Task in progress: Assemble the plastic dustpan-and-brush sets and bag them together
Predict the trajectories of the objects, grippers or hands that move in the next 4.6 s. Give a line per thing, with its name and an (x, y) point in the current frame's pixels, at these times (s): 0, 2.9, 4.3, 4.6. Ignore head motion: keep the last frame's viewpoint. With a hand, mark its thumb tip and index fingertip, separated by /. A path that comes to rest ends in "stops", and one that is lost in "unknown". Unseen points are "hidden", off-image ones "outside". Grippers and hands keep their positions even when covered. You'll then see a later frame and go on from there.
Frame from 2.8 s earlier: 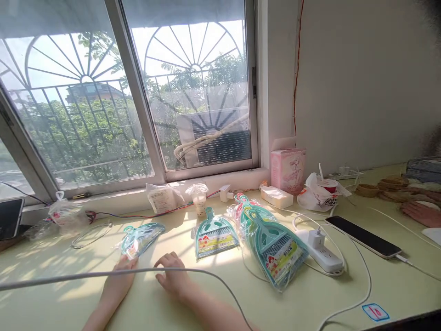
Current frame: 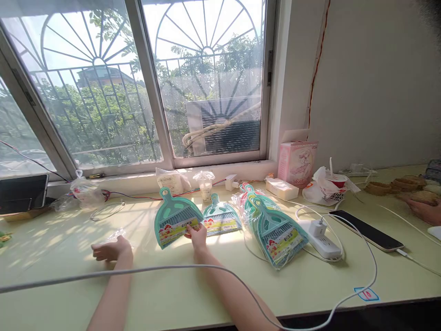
teal plastic dustpan: (176, 220) (168, 230) (161, 219) (166, 220)
teal hand brush: (176, 218) (167, 265) (171, 268) (175, 231)
clear plastic packaging bag: (114, 239) (121, 235) stops
left hand: (99, 240)/(98, 251) (156, 228)/(156, 230) (146, 219)/(144, 219) unknown
right hand: (186, 225)/(190, 224) (160, 257)/(171, 250) (172, 245)/(173, 243) (184, 216)/(187, 216)

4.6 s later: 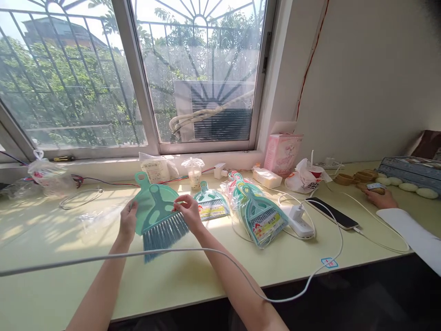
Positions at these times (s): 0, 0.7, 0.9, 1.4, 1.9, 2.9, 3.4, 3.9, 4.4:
teal plastic dustpan: (152, 208) (170, 212) (171, 213) (172, 214) (137, 205) (161, 202) (170, 199) stops
teal hand brush: (162, 219) (171, 211) (171, 212) (172, 213) (138, 205) (161, 200) (169, 197) stops
colorful paper label card: hidden (164, 247) (164, 247) (164, 247) (167, 235) (174, 213) (179, 210) (181, 206) (178, 206)
right hand: (172, 204)/(175, 203) (181, 201)/(179, 197) (183, 203)/(180, 199) (183, 202)/(182, 199) (158, 248)/(155, 238) (177, 204)/(181, 207) (188, 197)/(193, 203) (186, 199)/(201, 192) (177, 208)/(182, 204)

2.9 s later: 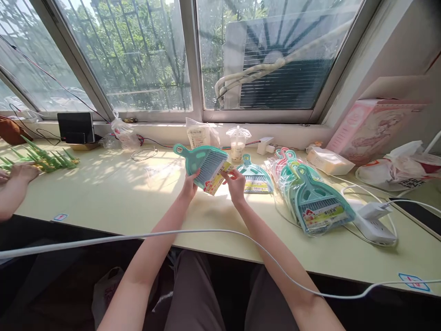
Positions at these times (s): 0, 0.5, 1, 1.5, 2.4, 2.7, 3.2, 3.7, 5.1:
teal plastic dustpan: (205, 165) (214, 164) (216, 165) (215, 164) (209, 175) (208, 179) (211, 174) (205, 177) (222, 162)
teal hand brush: (205, 164) (214, 161) (215, 162) (213, 161) (207, 174) (206, 178) (209, 172) (203, 175) (221, 160)
colorful paper label card: (218, 177) (223, 175) (224, 172) (222, 172) (216, 178) (214, 181) (216, 178) (211, 180) (229, 170)
clear plastic packaging bag: (163, 175) (163, 175) (163, 175) (163, 175) (166, 168) (180, 163) (188, 157) (190, 164) (223, 163)
left hand: (200, 169)/(197, 162) (215, 175)/(208, 161) (218, 178)/(211, 163) (210, 173)/(207, 161) (179, 178)/(181, 177) (174, 170)/(177, 169) (182, 167)/(186, 165) (184, 166)/(186, 166) (216, 180)/(221, 170)
right hand: (221, 170)/(223, 174) (232, 165)/(235, 172) (230, 167)/(246, 162) (220, 174)/(224, 171) (214, 180)/(218, 176) (212, 184)/(216, 180) (214, 179)/(219, 178) (209, 182)/(213, 178) (224, 172)/(227, 171)

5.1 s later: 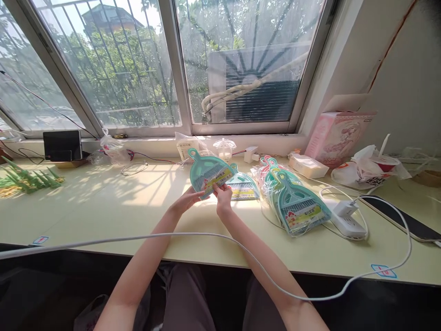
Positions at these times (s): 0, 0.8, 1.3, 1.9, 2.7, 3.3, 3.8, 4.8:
clear plastic packaging bag: (208, 174) (207, 178) (199, 176) (207, 172) stops
left hand: (204, 190)/(209, 181) (206, 189)/(196, 171) (202, 186)/(192, 171) (209, 192)/(214, 182) (204, 185)/(202, 178) (204, 184)/(202, 174) (199, 182)/(199, 176) (206, 187)/(204, 182)
right hand: (212, 182)/(215, 181) (224, 176)/(222, 179) (213, 180)/(215, 174) (220, 180)/(224, 173) (216, 181)/(219, 177) (213, 183)/(219, 177) (212, 183)/(217, 177) (211, 179)/(216, 176)

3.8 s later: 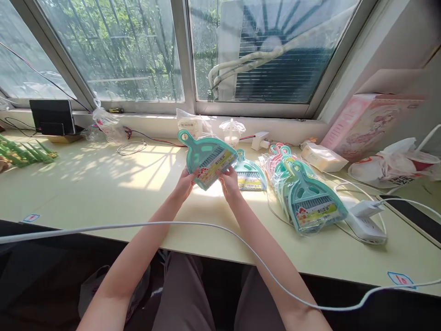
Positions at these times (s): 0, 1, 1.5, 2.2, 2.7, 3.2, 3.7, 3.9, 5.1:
teal plastic dustpan: (209, 159) (209, 159) (192, 160) (203, 170) (203, 170) (208, 162) (216, 161) (243, 171) (244, 166)
teal hand brush: (208, 156) (208, 156) (191, 157) (202, 168) (202, 168) (208, 161) (216, 159) (243, 169) (244, 164)
colorful paper label card: (216, 167) (213, 168) (195, 166) (204, 178) (204, 177) (207, 171) (218, 169) (245, 181) (246, 175)
clear plastic packaging bag: (209, 161) (209, 162) (192, 162) (202, 172) (202, 171) (207, 165) (217, 163) (243, 174) (244, 168)
left hand: (201, 168)/(201, 161) (209, 174)/(206, 168) (186, 170)/(188, 163) (196, 185)/(198, 174) (194, 180)/(196, 168) (201, 172)/(197, 163) (206, 171)/(200, 164) (230, 184)/(227, 171) (202, 164)/(205, 164)
right hand: (215, 170)/(221, 164) (214, 165)/(220, 163) (216, 170)/(206, 158) (218, 168)/(219, 166) (221, 167)/(219, 169) (222, 164)/(222, 161) (230, 171)/(230, 166) (256, 183)/(257, 175) (234, 183)/(229, 185)

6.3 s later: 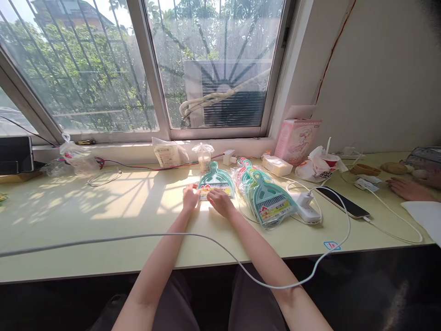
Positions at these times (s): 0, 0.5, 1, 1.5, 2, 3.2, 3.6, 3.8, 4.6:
teal plastic dustpan: (216, 181) (212, 178) (203, 174) (202, 175) (206, 183) (159, 182) (196, 191) (196, 191) (165, 195)
teal hand brush: (216, 180) (212, 177) (203, 172) (202, 173) (205, 181) (160, 182) (200, 189) (202, 194) (210, 189)
colorful paper label card: (214, 191) (209, 187) (206, 183) (205, 186) (209, 191) (183, 215) stops
clear plastic packaging bag: (216, 184) (212, 180) (204, 176) (202, 177) (193, 181) (114, 203) stops
left hand: (199, 190)/(199, 188) (194, 181)/(191, 176) (192, 181)/(192, 176) (190, 181)/(190, 174) (182, 176)/(189, 175) (150, 181)/(148, 177) (190, 205)/(189, 192) (192, 208)/(191, 195) (144, 187)/(148, 193)
right hand: (212, 199)/(208, 201) (213, 196)/(204, 188) (213, 194)/(203, 192) (212, 185)/(212, 188) (214, 185)/(218, 186) (197, 205)/(190, 191) (192, 197)/(197, 182) (195, 194)/(199, 183) (211, 182)/(214, 182)

